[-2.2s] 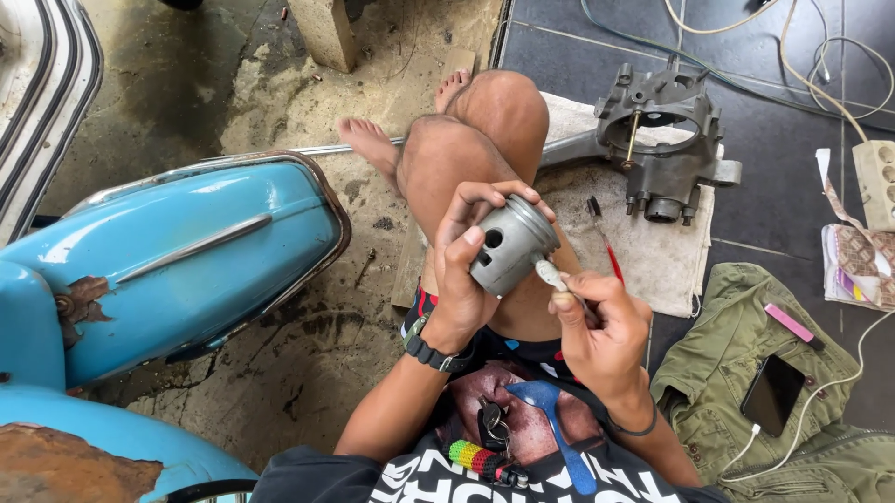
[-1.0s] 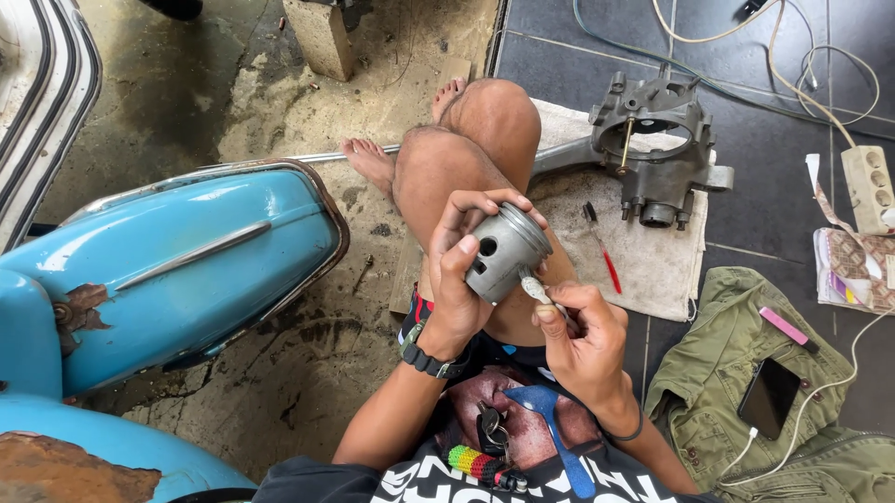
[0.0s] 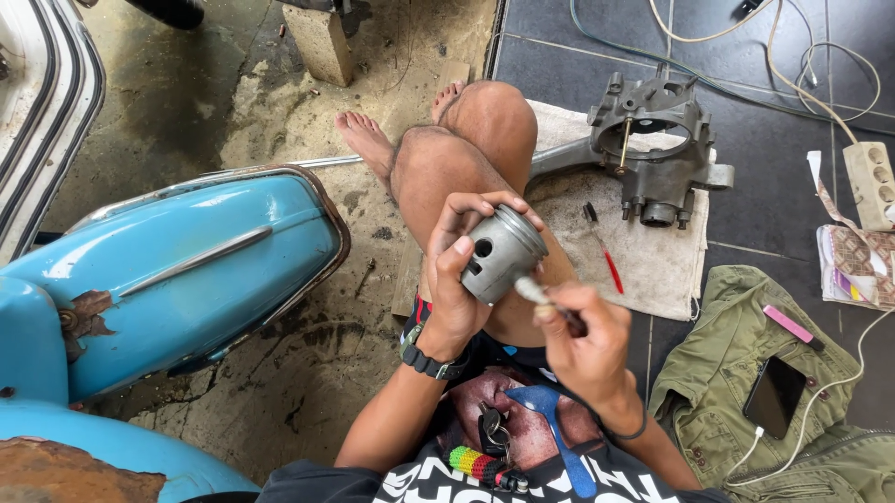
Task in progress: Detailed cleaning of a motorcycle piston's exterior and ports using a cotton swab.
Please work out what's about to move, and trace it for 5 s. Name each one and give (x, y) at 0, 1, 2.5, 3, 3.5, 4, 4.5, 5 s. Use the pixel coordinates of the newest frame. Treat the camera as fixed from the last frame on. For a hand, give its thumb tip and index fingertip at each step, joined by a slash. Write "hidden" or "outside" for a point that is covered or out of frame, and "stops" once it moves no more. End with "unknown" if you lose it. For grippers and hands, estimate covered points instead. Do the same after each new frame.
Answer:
white and black toothbrush: (547, 300) (540, 308) (524, 323) (524, 321) (522, 319) (521, 320) (534, 308) (532, 305)
right hand: (539, 302)/(537, 297) (530, 308)/(529, 304) (513, 322)/(513, 318) (511, 319)/(511, 315) (511, 321)/(509, 316) (512, 320)/(509, 319) (519, 308)/(516, 308) (523, 309)/(524, 313)

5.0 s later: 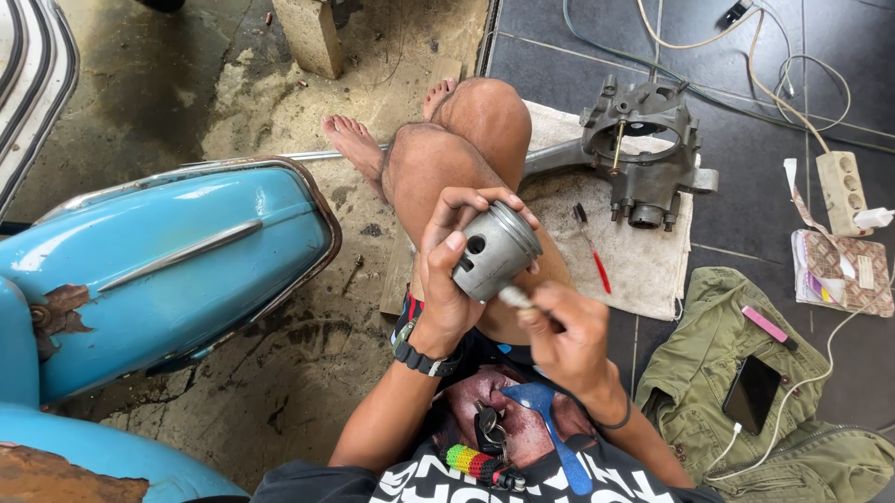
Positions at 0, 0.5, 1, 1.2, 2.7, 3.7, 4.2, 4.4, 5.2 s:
grey metal piston: (496, 251) (503, 252) (508, 253) (509, 253) (507, 253) (520, 254) (515, 255) (527, 264) (546, 274)
white and black toothbrush: (530, 306) (527, 314) (547, 301) (539, 308) (549, 298) (557, 300) (561, 297) (554, 316) (563, 319)
left hand: (457, 232)/(481, 206) (463, 230)/(488, 206) (471, 233)/(492, 210) (472, 232)/(494, 207) (474, 234)/(494, 209) (488, 242)/(509, 212) (491, 249)/(508, 216) (523, 269)/(529, 226) (561, 301)/(538, 212)
right hand: (521, 309)/(521, 314) (516, 315)/(513, 324) (531, 302)/(526, 311) (526, 309)/(523, 318) (537, 298)/(529, 303) (551, 296)/(534, 294) (553, 299)/(538, 297) (533, 316)/(522, 315) (524, 305)/(532, 329)

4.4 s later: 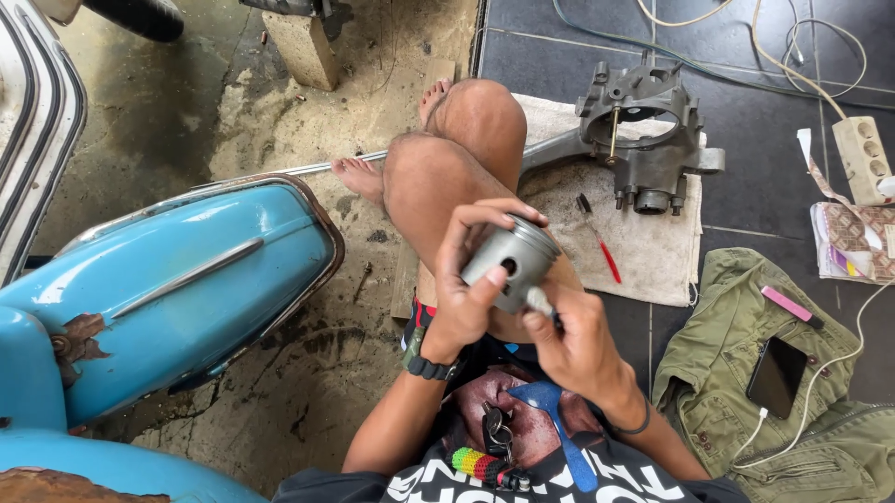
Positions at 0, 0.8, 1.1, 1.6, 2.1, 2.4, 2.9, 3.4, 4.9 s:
grey metal piston: (510, 263) (531, 270) (516, 264) (498, 245) (517, 245) stops
white and black toothbrush: (548, 310) (555, 313) (549, 313) (574, 263) (567, 249) (562, 252) (588, 228) (591, 226) (601, 227)
left hand: (505, 269)/(510, 224) (543, 298)/(513, 210) (530, 300)/(543, 213) (550, 280)/(509, 189) (569, 274)/(530, 199) stops
right hand: (526, 313)/(519, 311) (514, 303)/(527, 325) (505, 326)/(527, 304) (587, 214)/(578, 261) (582, 192)/(576, 237) (569, 197)/(573, 241) (602, 174)/(596, 222) (606, 176)/(595, 223) (624, 175)/(620, 225)

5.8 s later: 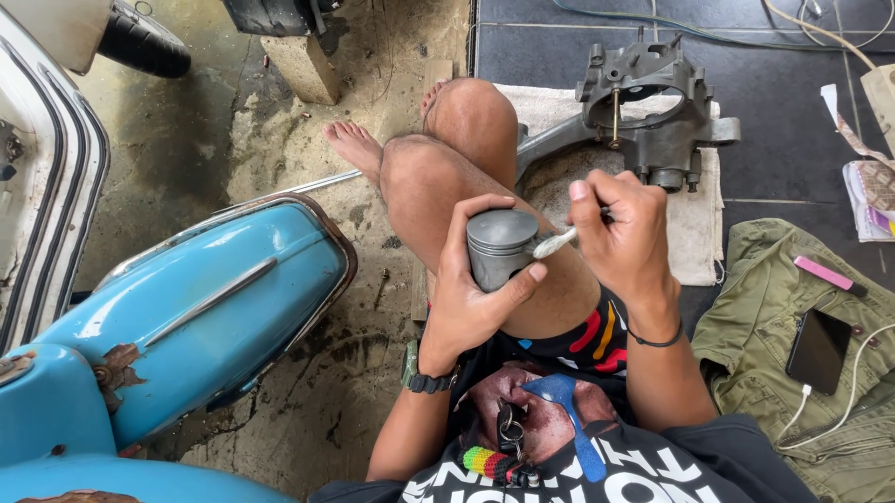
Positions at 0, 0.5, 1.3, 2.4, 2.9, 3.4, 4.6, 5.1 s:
white and black toothbrush: (572, 233) (569, 213) (569, 230) (570, 235) (569, 243) (565, 250) (572, 245) (570, 244)
left hand: (552, 275)/(515, 207) (547, 276)/(513, 206) (534, 281)/(522, 214) (534, 282)/(517, 220) (536, 287)/(511, 222) (537, 289)/(513, 220) (542, 291)/(519, 223) (547, 291)/(522, 221)
right hand: (582, 177)/(577, 229) (575, 167)/(575, 214) (581, 176)/(572, 226) (571, 183)/(570, 233) (572, 188)/(577, 240) (564, 201)/(583, 246) (579, 187)/(576, 242) (576, 188)/(573, 232)

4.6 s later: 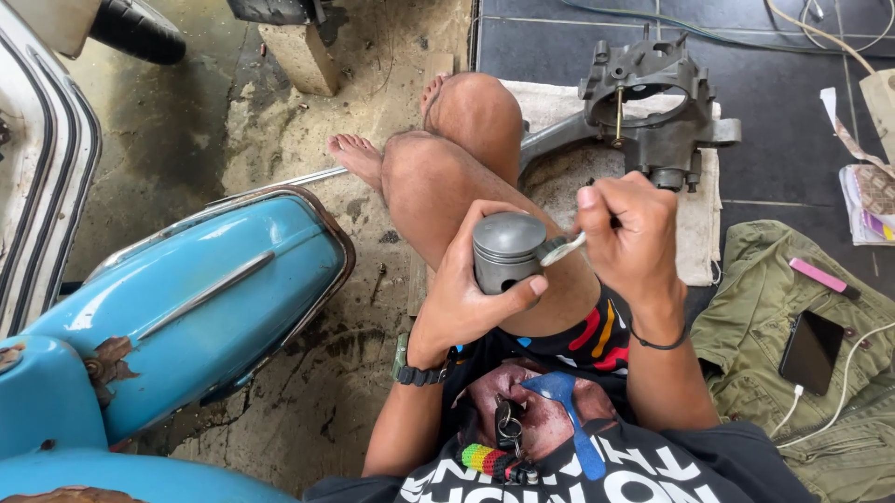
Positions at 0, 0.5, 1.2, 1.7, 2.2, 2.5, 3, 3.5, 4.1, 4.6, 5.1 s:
grey metal piston: (509, 253) (513, 252) (514, 253) (515, 253) (516, 255) (517, 254) (517, 252) (532, 249) (542, 247) stops
white and black toothbrush: (578, 242) (576, 241) (579, 238) (579, 231) (587, 225) (581, 233) (588, 235) (582, 255) (609, 246) (598, 257) (593, 254)
left hand: (548, 288)/(525, 218) (552, 288)/(528, 217) (552, 289)/(531, 219) (550, 289)/(529, 220) (552, 290)/(531, 222) (553, 290)/(531, 221) (554, 288)/(533, 219) (574, 282)/(539, 207) (581, 273)/(540, 204) stops
right hand: (587, 183)/(582, 239) (584, 185)/(579, 229) (591, 185)/(583, 227) (596, 178)/(582, 227) (602, 175)/(592, 223) (596, 181)/(580, 229) (599, 181)/(593, 230) (591, 198)/(603, 249) (615, 193)/(638, 244) (601, 202)/(624, 250) (591, 198)/(615, 243)

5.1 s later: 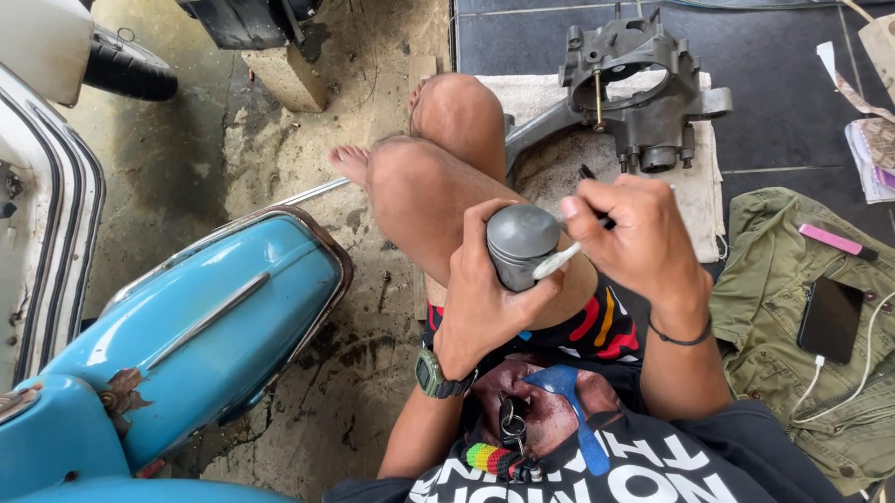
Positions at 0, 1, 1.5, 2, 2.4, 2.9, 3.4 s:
grey metal piston: (523, 246) (534, 237) (532, 236) (532, 232) (543, 229) (530, 237) (516, 240)
white and black toothbrush: (573, 249) (598, 238) (581, 248) (592, 234) (597, 234) (601, 229) (597, 217)
left hand: (566, 270)/(514, 202) (571, 260)/(518, 195) (576, 256)/(518, 192) (572, 251)/(513, 192) (580, 251)/(523, 190) (578, 262)/(524, 194) (564, 266)/(518, 197)
right hand: (564, 193)/(596, 235) (601, 182)/(630, 232) (589, 185)/(613, 239) (600, 177)/(634, 226) (622, 167)/(634, 231) (615, 173)/(637, 228) (614, 166)/(628, 220)

